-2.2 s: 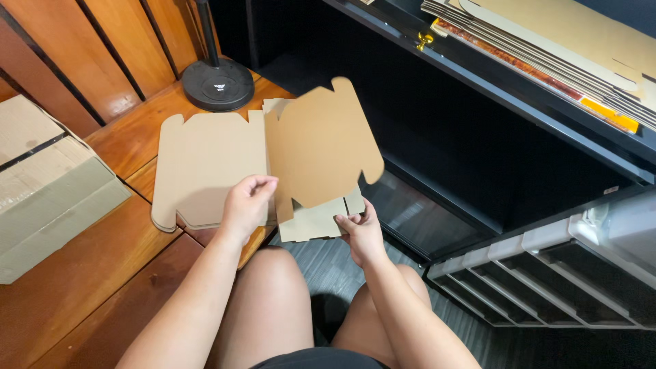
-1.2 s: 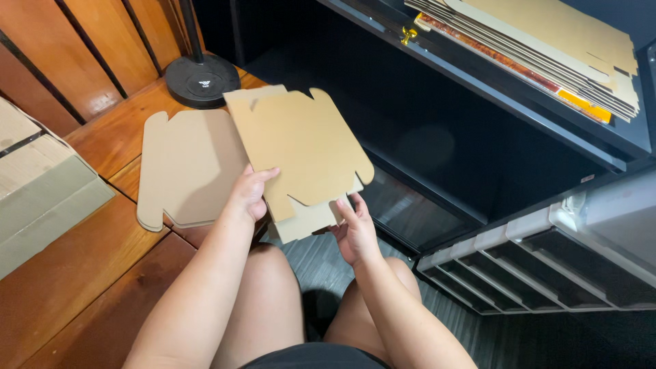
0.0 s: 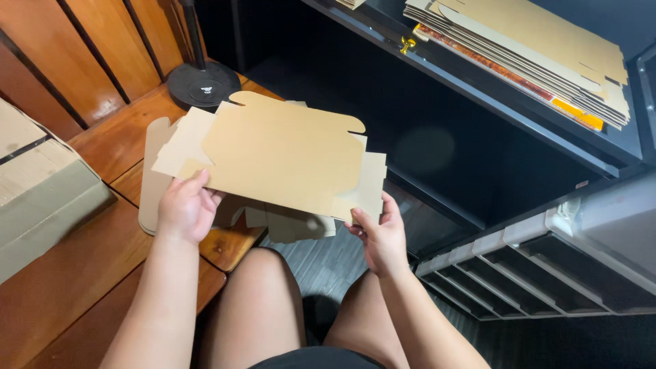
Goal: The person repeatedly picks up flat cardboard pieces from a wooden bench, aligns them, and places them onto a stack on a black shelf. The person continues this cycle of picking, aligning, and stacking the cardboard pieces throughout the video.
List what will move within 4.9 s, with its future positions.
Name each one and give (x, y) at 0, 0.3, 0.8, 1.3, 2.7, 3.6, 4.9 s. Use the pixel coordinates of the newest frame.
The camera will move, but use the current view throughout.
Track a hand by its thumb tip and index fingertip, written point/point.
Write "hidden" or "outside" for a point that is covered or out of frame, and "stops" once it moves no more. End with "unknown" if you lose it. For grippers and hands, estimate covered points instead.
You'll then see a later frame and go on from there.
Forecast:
flat die-cut cardboard box blank: (282, 156) (297, 148) (468, 51) outside (524, 26) (528, 23) (531, 46)
left hand: (205, 174)/(204, 163) (197, 169)/(203, 196) (355, 69)/(348, 69) outside (433, 4)/outside (439, 10)/outside (183, 207)/(175, 198)
right hand: (356, 209)/(372, 190) (398, 207)/(420, 180) (595, 153)/(633, 118) outside (643, 90)/(650, 81) (634, 102)/(619, 96) (388, 186)/(386, 182)

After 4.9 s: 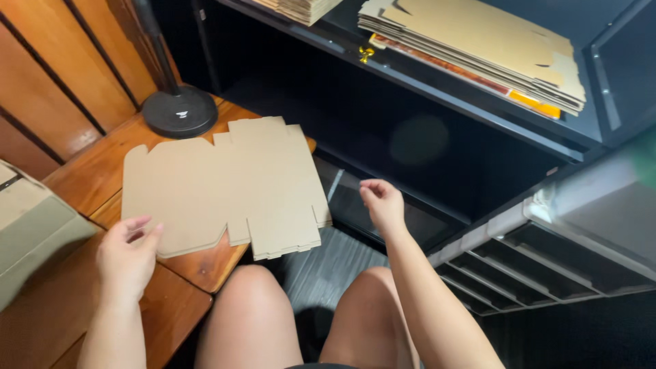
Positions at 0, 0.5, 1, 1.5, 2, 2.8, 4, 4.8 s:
flat die-cut cardboard box blank: (231, 190) (226, 192) (224, 193) (223, 194) (223, 193) (221, 191) (234, 187) (245, 186)
left hand: (158, 228)/(150, 221) (150, 256)/(123, 246) (148, 255)/(124, 247) (148, 255)/(116, 248) (145, 255)/(113, 247) (142, 256)/(110, 248) (149, 239)/(135, 236) (191, 234)/(181, 219)
right hand: (362, 189)/(360, 185) (326, 221)/(328, 213) (324, 220)/(328, 213) (322, 217)/(330, 211) (319, 210)/(331, 205) (319, 209)/(329, 203) (336, 192)/(339, 183) (293, 197)/(279, 194)

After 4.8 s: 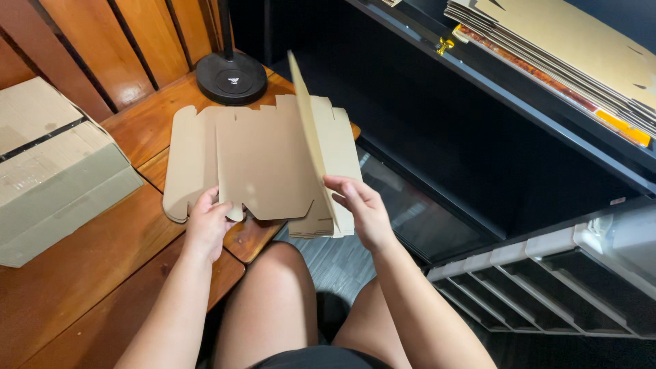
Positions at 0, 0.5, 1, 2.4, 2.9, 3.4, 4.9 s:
flat die-cut cardboard box blank: (292, 164) (280, 166) (283, 177) (281, 127) (264, 129) (274, 140) outside
left hand: (230, 203)/(222, 186) (233, 206)/(222, 191) (234, 200)/(229, 189) (267, 153)/(249, 159) (256, 151)/(240, 158) (199, 186)/(184, 167) outside
right hand: (345, 183)/(329, 178) (328, 195)/(336, 183) (332, 213)/(332, 190) (344, 205)/(359, 189) (313, 194)/(327, 169) (344, 197)/(351, 171) outside

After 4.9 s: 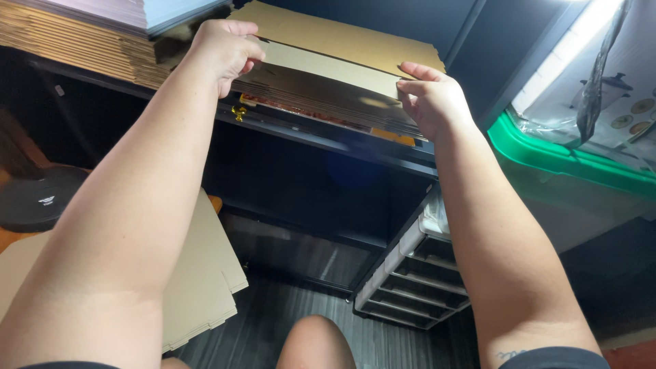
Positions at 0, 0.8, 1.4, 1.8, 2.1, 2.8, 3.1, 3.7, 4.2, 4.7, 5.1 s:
flat die-cut cardboard box blank: (336, 53) (332, 77) (332, 77) (333, 76) (312, 107) stops
flat die-cut cardboard box blank: (205, 272) (205, 272) (205, 272) (205, 272) (205, 272) (205, 272) (88, 290) (87, 289) (88, 288) (79, 292) (79, 292)
left hand: (261, 57)/(256, 29) (268, 80)/(261, 65) (268, 85)/(261, 73) (256, 75)/(248, 63) (212, 160)/(204, 141) outside outside outside outside outside outside
right hand: (400, 87)/(403, 66) (397, 106)/(405, 89) (393, 113)/(403, 96) (398, 97)/(416, 83) (358, 133)/(368, 115) (254, 272)/(252, 267) (246, 278)/(249, 271) (241, 280)/(245, 276) (240, 271)/(250, 268) (245, 273)/(249, 265) (248, 274)/(247, 266)

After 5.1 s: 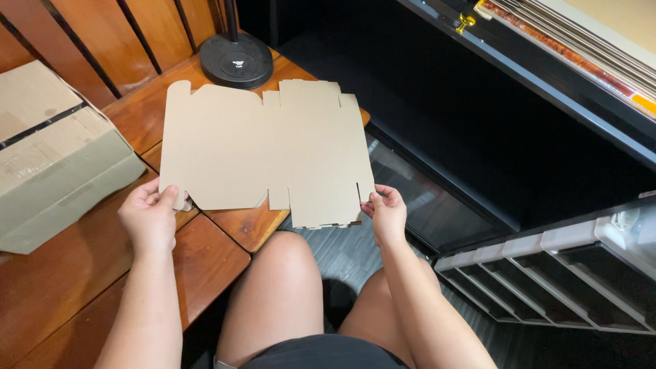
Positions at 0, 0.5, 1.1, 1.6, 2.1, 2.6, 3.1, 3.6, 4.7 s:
flat die-cut cardboard box blank: (266, 152) (270, 151) (272, 149) (307, 149) (333, 146) (331, 151) (329, 135) (319, 119) (319, 134)
left hand: (179, 184)/(166, 178) (165, 187)/(167, 178) (145, 168)/(167, 162) (246, 141)/(285, 132) (300, 170)/(285, 163) (318, 156)/(298, 158) (322, 154)/(307, 141) (330, 147)/(312, 139) (254, 131)/(240, 112)
right hand: (376, 194)/(376, 187) (380, 193)/(376, 187) (348, 203)/(381, 186) (354, 204)/(378, 186) (354, 202)/(375, 185) (355, 204)/(376, 184) (364, 195)/(377, 186) (339, 194)/(344, 189) (372, 208)/(389, 196)

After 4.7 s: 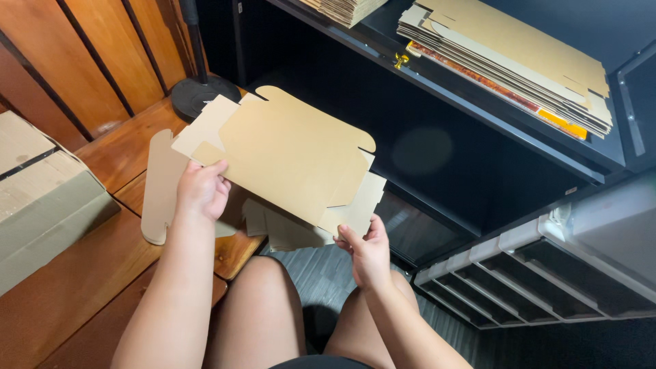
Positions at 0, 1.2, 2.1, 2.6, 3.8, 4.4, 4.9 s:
flat die-cut cardboard box blank: (285, 162) (524, 24) (536, 28) (522, 39) (520, 62) stops
flat die-cut cardboard box blank: (236, 210) (236, 210) (236, 210) (236, 210) (236, 210) (236, 210) (243, 184)
left hand: (225, 164)/(212, 147) (421, 24)/(419, 40) (436, 13)/(421, 23) (429, 22)/(416, 30) (379, 123)/(349, 98) (162, 226)/(144, 214) (176, 237)/(148, 229)
right hand: (341, 226)/(355, 215) (633, 123)/(650, 97) (606, 88)/(616, 81) (597, 91)/(600, 91) (541, 113)/(557, 96) (370, 206)/(369, 200) (345, 223)/(347, 218)

